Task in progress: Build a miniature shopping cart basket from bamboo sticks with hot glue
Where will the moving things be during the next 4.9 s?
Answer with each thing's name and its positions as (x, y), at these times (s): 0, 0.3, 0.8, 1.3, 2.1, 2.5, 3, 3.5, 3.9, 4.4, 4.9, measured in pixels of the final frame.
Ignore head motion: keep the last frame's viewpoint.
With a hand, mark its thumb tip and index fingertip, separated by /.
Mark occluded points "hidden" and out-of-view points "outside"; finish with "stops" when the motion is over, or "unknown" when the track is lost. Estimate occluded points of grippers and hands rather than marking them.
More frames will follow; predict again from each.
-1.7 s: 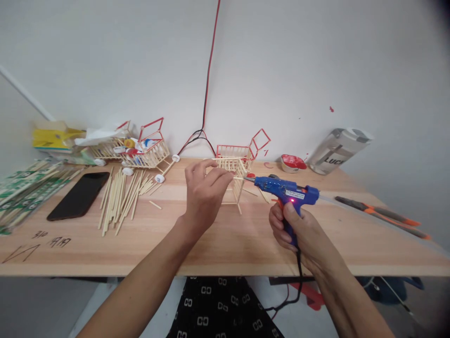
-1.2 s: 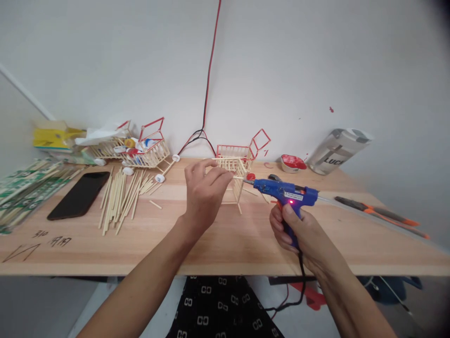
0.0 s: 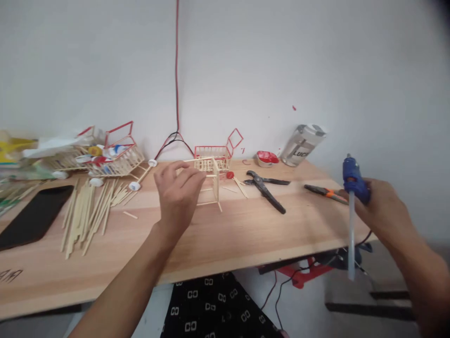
blue hot glue gun: (354, 180) (352, 183) (348, 188) (345, 194) stops
unfinished bamboo basket frame: (206, 184) (210, 182) (205, 184) (202, 186) (202, 187) (201, 188) (200, 190) stops
left hand: (204, 177)/(209, 177) (206, 177)/(211, 175) (204, 176)/(208, 176) (202, 176)/(206, 176) (202, 175)/(205, 174) (202, 175)/(204, 175) (200, 175)/(202, 174) (200, 174)/(202, 175) (201, 175)/(203, 175) (146, 163)/(154, 154) (175, 188)/(171, 182)

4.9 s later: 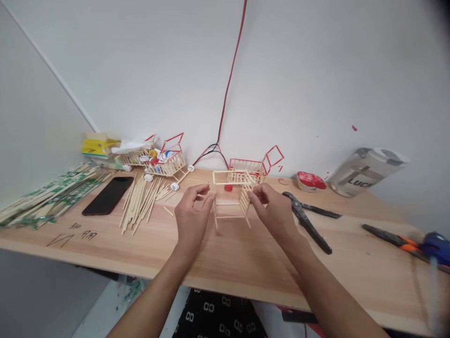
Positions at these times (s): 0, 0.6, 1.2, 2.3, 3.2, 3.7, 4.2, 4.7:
unfinished bamboo basket frame: (232, 198) (236, 198) (235, 197) (230, 196) (227, 196) (227, 240) (224, 241) (224, 246)
left hand: (212, 195)/(209, 188) (235, 187)/(240, 182) (237, 186)/(238, 186) (224, 183)/(223, 168) (216, 172)/(220, 173) (210, 203)/(211, 206) (207, 206)/(209, 207) (225, 207)/(223, 211)
right hand: (250, 194)/(254, 199) (251, 196)/(253, 201) (248, 195)/(251, 200) (247, 193)/(248, 189) (247, 182)/(248, 185) (245, 214)/(246, 216) (240, 216)/(240, 219) (238, 216)/(239, 220)

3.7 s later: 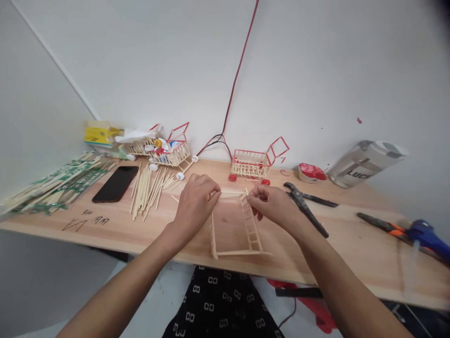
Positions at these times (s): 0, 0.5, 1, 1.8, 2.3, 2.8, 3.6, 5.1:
left hand: (218, 191)/(219, 194) (214, 194)/(216, 195) (231, 196)/(229, 199) (228, 197)/(226, 201) (227, 197)/(226, 202) (228, 198)/(226, 201) (195, 189)/(200, 185) (220, 192)/(222, 187)
right hand: (251, 201)/(252, 203) (245, 204)/(246, 207) (244, 204)/(244, 207) (237, 205)/(239, 208) (238, 205)/(240, 208) (238, 205)/(240, 208) (239, 205)/(240, 209) (241, 201)/(246, 207)

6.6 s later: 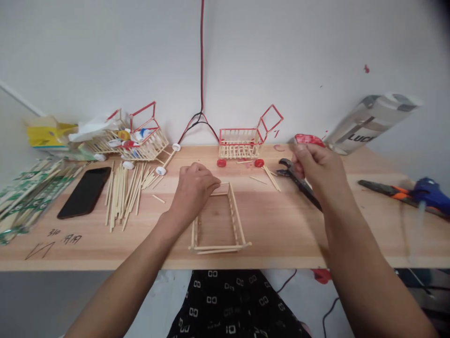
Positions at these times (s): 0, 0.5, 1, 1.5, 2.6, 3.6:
left hand: (219, 184)/(220, 185) (193, 165)/(196, 165) (177, 161)/(180, 157) (167, 161)/(164, 153) (166, 158)/(174, 162) (173, 164)/(181, 166)

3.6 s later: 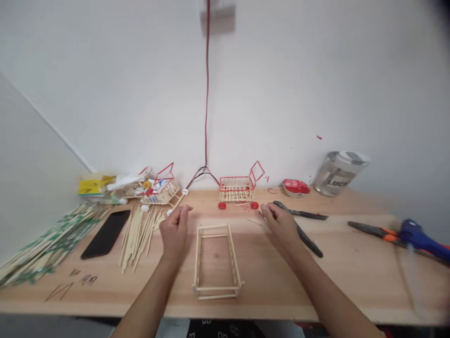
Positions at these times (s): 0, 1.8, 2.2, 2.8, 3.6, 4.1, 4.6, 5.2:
beige paper tissue: hidden hidden hidden (102, 172) (81, 150) (215, 174) (290, 197) (243, 242)
left hand: (186, 208)/(191, 209) (102, 175)/(95, 172) (100, 177)/(100, 175) (97, 175)/(98, 169) (53, 139)/(55, 131) (214, 164)/(221, 161) (247, 195)/(256, 188) (186, 196)/(189, 193)
right hand: (263, 206)/(267, 218) (258, 211)/(260, 216) (258, 213)/(260, 218) (257, 215)/(259, 221) (257, 213)/(262, 222) (262, 201)/(254, 194) (287, 213)/(287, 213) (245, 242)/(244, 243)

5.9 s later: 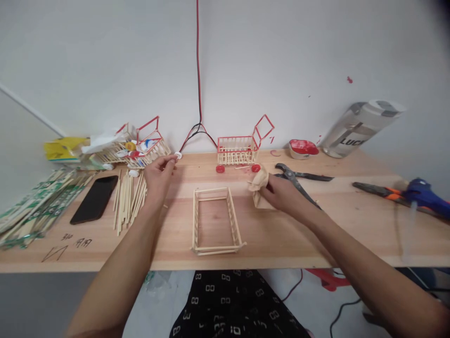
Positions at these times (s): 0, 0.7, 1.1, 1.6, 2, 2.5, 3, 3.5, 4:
unfinished bamboo basket frame: (215, 222) (215, 222) (215, 222) (215, 222) (215, 222) (215, 222) (223, 230) (223, 230) (199, 212)
beige paper tissue: (259, 186) (236, 195) (235, 200) (258, 211) (286, 192) (333, 188) (286, 206) (258, 207) (267, 217)
left hand: (174, 161)/(178, 157) (176, 164)/(179, 160) (176, 166)/(180, 162) (183, 167)/(186, 164) (216, 181)/(220, 178) (214, 167)/(220, 164) (216, 195)/(217, 179) (214, 204)/(215, 186) (184, 198)/(184, 182)
right hand: (259, 187)/(259, 188) (236, 196)/(240, 200) (237, 197)/(237, 198) (262, 209)/(261, 212) (286, 186)/(289, 187) (339, 189)/(336, 193) (290, 198)/(280, 190) (267, 219)/(253, 202) (268, 234)/(261, 204)

